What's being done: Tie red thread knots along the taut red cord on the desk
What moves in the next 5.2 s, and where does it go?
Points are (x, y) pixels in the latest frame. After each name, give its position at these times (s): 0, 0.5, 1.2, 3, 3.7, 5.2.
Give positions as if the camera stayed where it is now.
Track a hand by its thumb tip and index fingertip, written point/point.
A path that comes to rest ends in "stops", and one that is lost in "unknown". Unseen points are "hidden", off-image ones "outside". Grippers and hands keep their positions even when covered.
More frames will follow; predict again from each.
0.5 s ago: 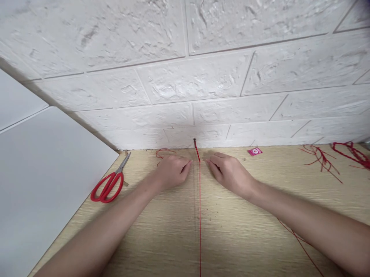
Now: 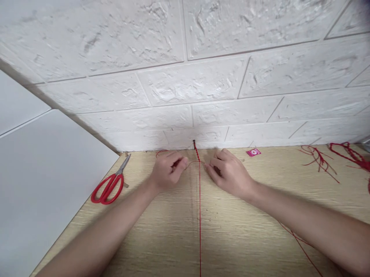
thin red knotting thread: (198, 162) (195, 162) (190, 163) (214, 189) (216, 192) (202, 177)
left hand: (186, 160)/(181, 170) (176, 156)/(176, 153) (181, 181)/(177, 167) outside (211, 178)/(215, 169) (218, 201)/(223, 204)
right hand: (208, 165)/(213, 172) (210, 166)/(209, 166) (210, 165)/(211, 167) (210, 163)/(211, 167) (210, 165)/(211, 168) (204, 179)/(215, 191)

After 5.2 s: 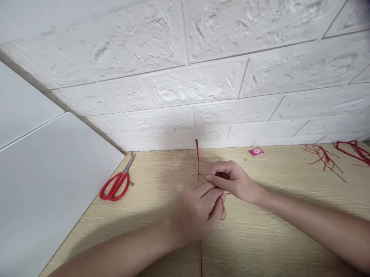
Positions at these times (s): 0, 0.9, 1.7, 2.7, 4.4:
thin red knotting thread: (205, 175) (212, 185) (211, 186) (201, 171) (198, 170)
left hand: (220, 198)/(225, 201) (194, 167)/(199, 167) (197, 170)/(186, 178) (180, 139)/(174, 145) (149, 160)/(150, 161)
right hand: (206, 177)/(217, 188) (207, 182)/(218, 191) (206, 178)/(208, 186) (207, 177)/(206, 183) (211, 176)/(215, 183)

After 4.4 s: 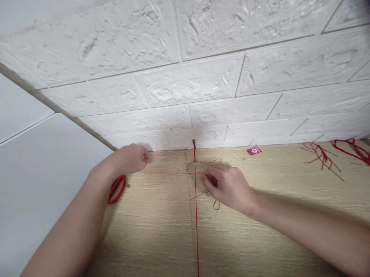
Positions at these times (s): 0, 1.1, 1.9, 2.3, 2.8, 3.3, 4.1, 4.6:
left hand: (145, 162)/(146, 162) (163, 135)/(158, 140) (182, 173)/(179, 168) (179, 176)/(176, 177) (178, 174)/(176, 174) stops
right hand: (208, 176)/(212, 184) (208, 176)/(213, 184) (205, 176)/(210, 171) (206, 180)/(205, 168) (205, 183)/(200, 161) (205, 179)/(206, 170) (206, 182)/(210, 185) (213, 172)/(215, 174)

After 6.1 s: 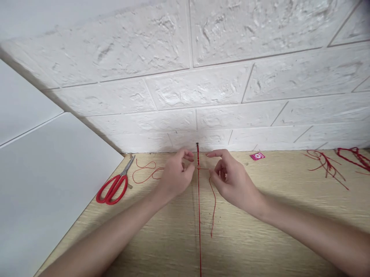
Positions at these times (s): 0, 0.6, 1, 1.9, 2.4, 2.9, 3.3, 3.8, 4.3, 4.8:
left hand: (190, 164)/(193, 158) (194, 166)/(198, 163) (197, 165)/(197, 170) (198, 167)/(193, 175) (197, 167)/(195, 175) (196, 167)/(194, 175) (198, 169)/(194, 177) (199, 169)/(196, 174) (199, 169)/(197, 176) (198, 169)/(196, 171)
right hand: (214, 173)/(208, 158) (207, 170)/(201, 161) (207, 166)/(208, 172) (207, 168)/(212, 175) (207, 168)/(210, 174) (207, 169)/(210, 175) (207, 167)/(213, 175) (207, 166)/(210, 171) (222, 196)/(216, 198) (212, 173)/(215, 177)

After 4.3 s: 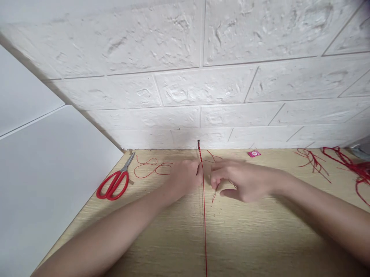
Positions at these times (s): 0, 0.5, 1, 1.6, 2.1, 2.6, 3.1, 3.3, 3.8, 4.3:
thin red knotting thread: (202, 164) (201, 163) (187, 164) (187, 167) (188, 169) (224, 199) (237, 219) (236, 217) (225, 197) (226, 194)
left hand: (200, 165)/(197, 172) (200, 165)/(197, 167) (154, 175)/(152, 157) (173, 180)/(168, 163) (177, 186)/(172, 185) (234, 206)/(231, 203) (196, 161)/(195, 157) (203, 163)/(198, 154) (199, 164)/(198, 163) (199, 170)/(202, 171)
right hand: (223, 189)/(218, 191) (213, 169)/(216, 173) (213, 166)/(215, 168) (212, 165)/(214, 165) (211, 166)/(213, 165) (211, 164)/(213, 162) (213, 160)/(213, 161) (213, 167)/(212, 168) (210, 179)/(210, 182) (210, 172)/(208, 176)

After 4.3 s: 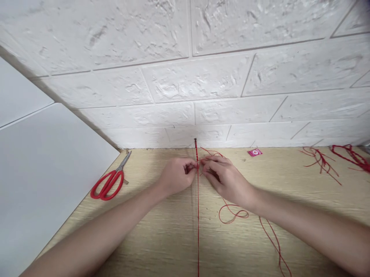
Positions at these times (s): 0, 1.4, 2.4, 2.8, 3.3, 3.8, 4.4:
thin red knotting thread: (223, 196) (202, 168) (198, 164) (197, 166) (196, 164) (196, 166) (195, 167)
left hand: (195, 170)/(198, 172) (178, 144)/(173, 149) (169, 131)/(173, 145) (185, 169)/(178, 173) (172, 133)/(171, 140) (182, 166)/(177, 171) (169, 171)/(164, 169)
right hand: (207, 173)/(204, 176) (208, 169)/(207, 173) (207, 171)/(207, 174) (207, 172)/(206, 174) (207, 171)/(207, 174) (206, 170)/(205, 174) (209, 170)/(201, 169)

